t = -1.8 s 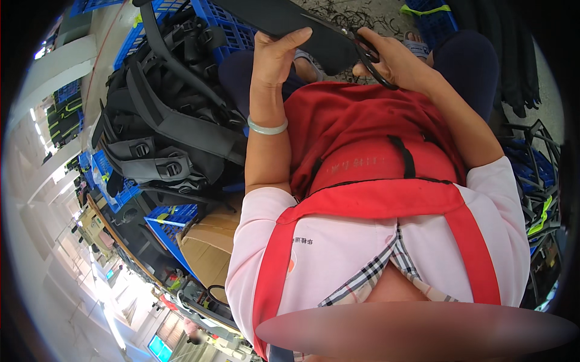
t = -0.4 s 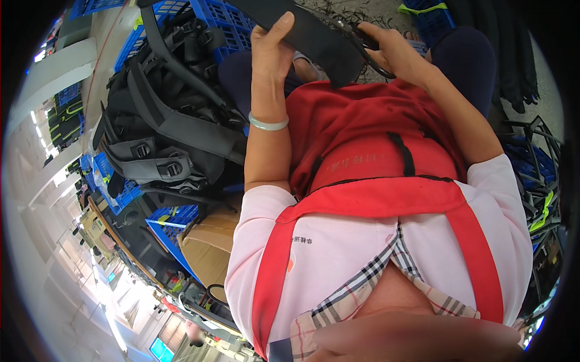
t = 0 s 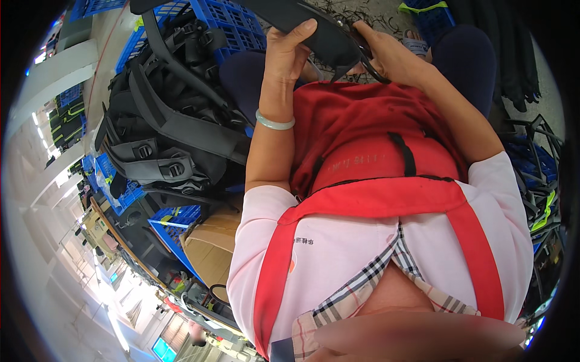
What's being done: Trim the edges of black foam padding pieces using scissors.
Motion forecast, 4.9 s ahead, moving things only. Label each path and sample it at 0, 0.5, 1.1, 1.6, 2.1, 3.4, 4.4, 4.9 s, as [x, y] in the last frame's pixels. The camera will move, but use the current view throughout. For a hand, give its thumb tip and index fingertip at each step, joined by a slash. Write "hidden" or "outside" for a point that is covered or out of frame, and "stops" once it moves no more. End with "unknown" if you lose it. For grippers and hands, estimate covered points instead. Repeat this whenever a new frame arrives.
black foam padding piece: [283, 13] [291, 26] [286, 13] [297, 26] [294, 28] [289, 26] [297, 26] [302, 31]
black-handled scissors: [356, 40] [353, 34] [355, 35] [365, 18] [349, 40] [350, 37] stops
left hand: [312, 24]/[307, 14] [284, 18]/[283, 5] [313, 23]/[304, 11] [289, 16]/[285, 8] [280, 17]/[278, 8] [288, 19]/[281, 12] [283, 13]/[274, 6] [296, 18]/[286, 10]
right hand: [349, 67]/[351, 31] [362, 58]/[355, 32] [361, 54]/[351, 23] [361, 41]/[350, 16] [341, 60]/[351, 35] [343, 56]/[352, 36] [340, 53]/[350, 37] [338, 50]/[349, 36]

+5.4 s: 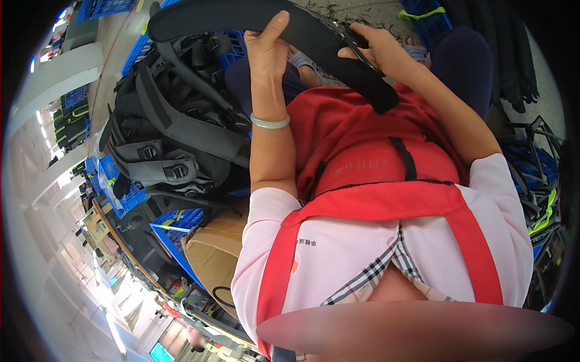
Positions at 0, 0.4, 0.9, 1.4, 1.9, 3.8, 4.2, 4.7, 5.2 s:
black foam padding piece: [304, 32] [308, 36] [309, 37] [306, 35] [314, 40] [318, 41] [317, 40] [298, 17] [310, 41]
black-handled scissors: [349, 39] [347, 38] [348, 37] [346, 37] [348, 37] [346, 39] [349, 35] [337, 14] [339, 32]
left hand: [285, 20]/[275, 11] [296, 22]/[284, 14] [295, 26]/[283, 15] [289, 24]/[276, 13] [302, 27]/[290, 16] [296, 29]/[286, 17] [295, 30]/[287, 15] [268, 8]/outside [293, 29]/[280, 17]
right hand: [340, 56]/[349, 37] [336, 52]/[345, 35] [336, 50]/[351, 40] [338, 60]/[348, 34] [343, 56]/[355, 38] [342, 57]/[348, 30] [343, 56]/[353, 35] [331, 37]/[341, 5] [331, 56]/[343, 32]

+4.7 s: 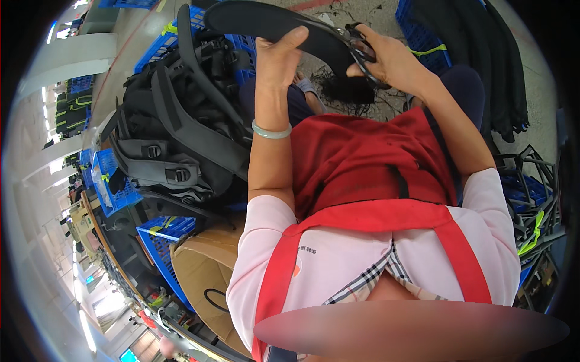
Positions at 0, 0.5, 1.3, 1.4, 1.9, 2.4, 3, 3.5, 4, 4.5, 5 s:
black foam padding piece: [322, 43] [328, 66] [340, 73] [340, 74] [340, 75] [339, 75] [340, 66] [340, 83] [344, 85] stops
black-handled scissors: [353, 45] [353, 62] [363, 70] [363, 68] [363, 72] [360, 75] [365, 72] [360, 73] [364, 75] [370, 77] [367, 80]
left hand: [297, 31]/[289, 20] [315, 54]/[306, 40] [319, 55]/[315, 39] [319, 55]/[315, 38] [319, 57]/[317, 42] [319, 58]/[315, 42] [310, 47]/[288, 26] [312, 57]/[306, 47] [323, 62]/[321, 53] [319, 52]/[314, 46] [321, 55]/[317, 50]
right hand: [346, 66]/[358, 38] [344, 83]/[355, 62] [356, 96]/[364, 64] [356, 96]/[364, 65] [355, 95]/[363, 71] [351, 94]/[360, 74] [355, 86]/[361, 79] [346, 91]/[358, 75] [351, 90]/[361, 75] [359, 96]/[373, 78] [358, 100]/[368, 83]

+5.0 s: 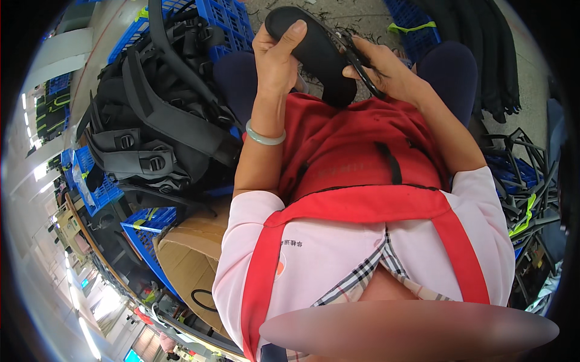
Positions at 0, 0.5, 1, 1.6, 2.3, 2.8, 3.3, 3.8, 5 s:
black foam padding piece: [326, 62] [349, 67] [360, 79] [361, 78] [374, 96] [385, 108] [388, 118] [392, 122] [301, 17]
black-handled scissors: [351, 52] [387, 57] [410, 65] [407, 68] [432, 81] [451, 86] [450, 85] [444, 83] [377, 47]
left hand: [300, 26]/[296, 20] [334, 30]/[336, 27] [367, 49]/[370, 45] [360, 45]/[365, 41] [392, 75]/[392, 73] [406, 95]/[409, 85] [411, 110]/[415, 101] [419, 114]/[416, 103] [338, 38]/[344, 32]
right hand: [342, 74]/[352, 56] [384, 80]/[378, 62] [409, 90]/[413, 73] [401, 95]/[407, 79] [431, 103]/[434, 83] [455, 109]/[460, 88] [467, 116]/[460, 73] [458, 100]/[453, 61] [354, 57]/[358, 51]

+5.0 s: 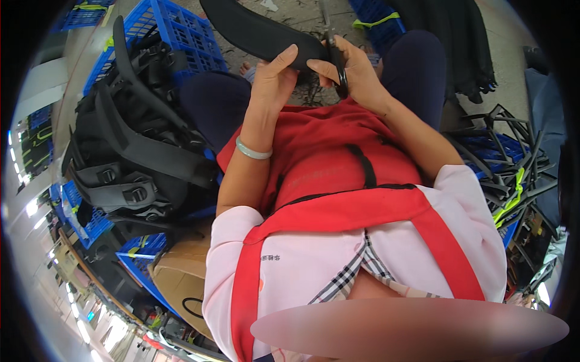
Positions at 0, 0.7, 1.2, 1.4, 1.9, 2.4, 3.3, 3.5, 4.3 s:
black foam padding piece: [254, 33] [232, 35] [237, 36] [235, 36] [239, 39] [245, 42] [230, 42] [236, 42] [239, 43]
black-handled scissors: [333, 50] [324, 72] [325, 73] [324, 71] [317, 68] [320, 70] [316, 70] [314, 68] [311, 66]
left hand: [293, 48]/[300, 40] [270, 58]/[259, 41] [276, 61]/[268, 50] [271, 61]/[264, 49] [273, 57]/[264, 42] [277, 58]/[272, 44] [253, 54]/[245, 40] [265, 53]/[256, 43] [258, 52]/[251, 38]
right hand: [311, 65]/[316, 57] [324, 105]/[326, 75] [321, 98]/[334, 84] [319, 92]/[329, 81] [314, 105]/[321, 70] [312, 91]/[324, 72] [313, 99]/[319, 64] [311, 91]/[314, 60] [310, 85]/[312, 61]

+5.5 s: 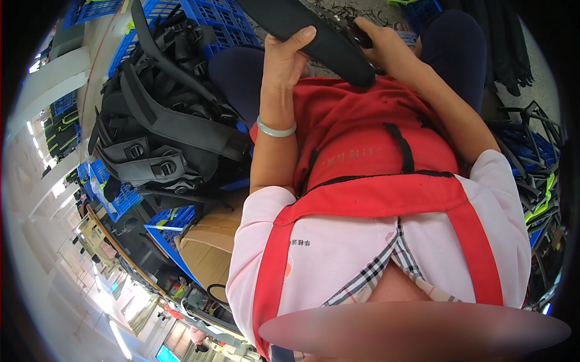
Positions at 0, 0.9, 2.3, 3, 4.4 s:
black foam padding piece: [285, 18] outside [306, 36] [314, 39] [311, 42]
black-handled scissors: [356, 34] outside [345, 35] [343, 29] [341, 31]
left hand: [309, 31]/[302, 16] [362, 55]/[359, 43] [290, 28]/[284, 15] [300, 30]/[294, 15] [289, 23]/[284, 8]
right hand: [352, 47]/[356, 31] [353, 4]/outside [349, 57]/[345, 32] [354, 52]/[346, 25] [343, 56]/[339, 26]

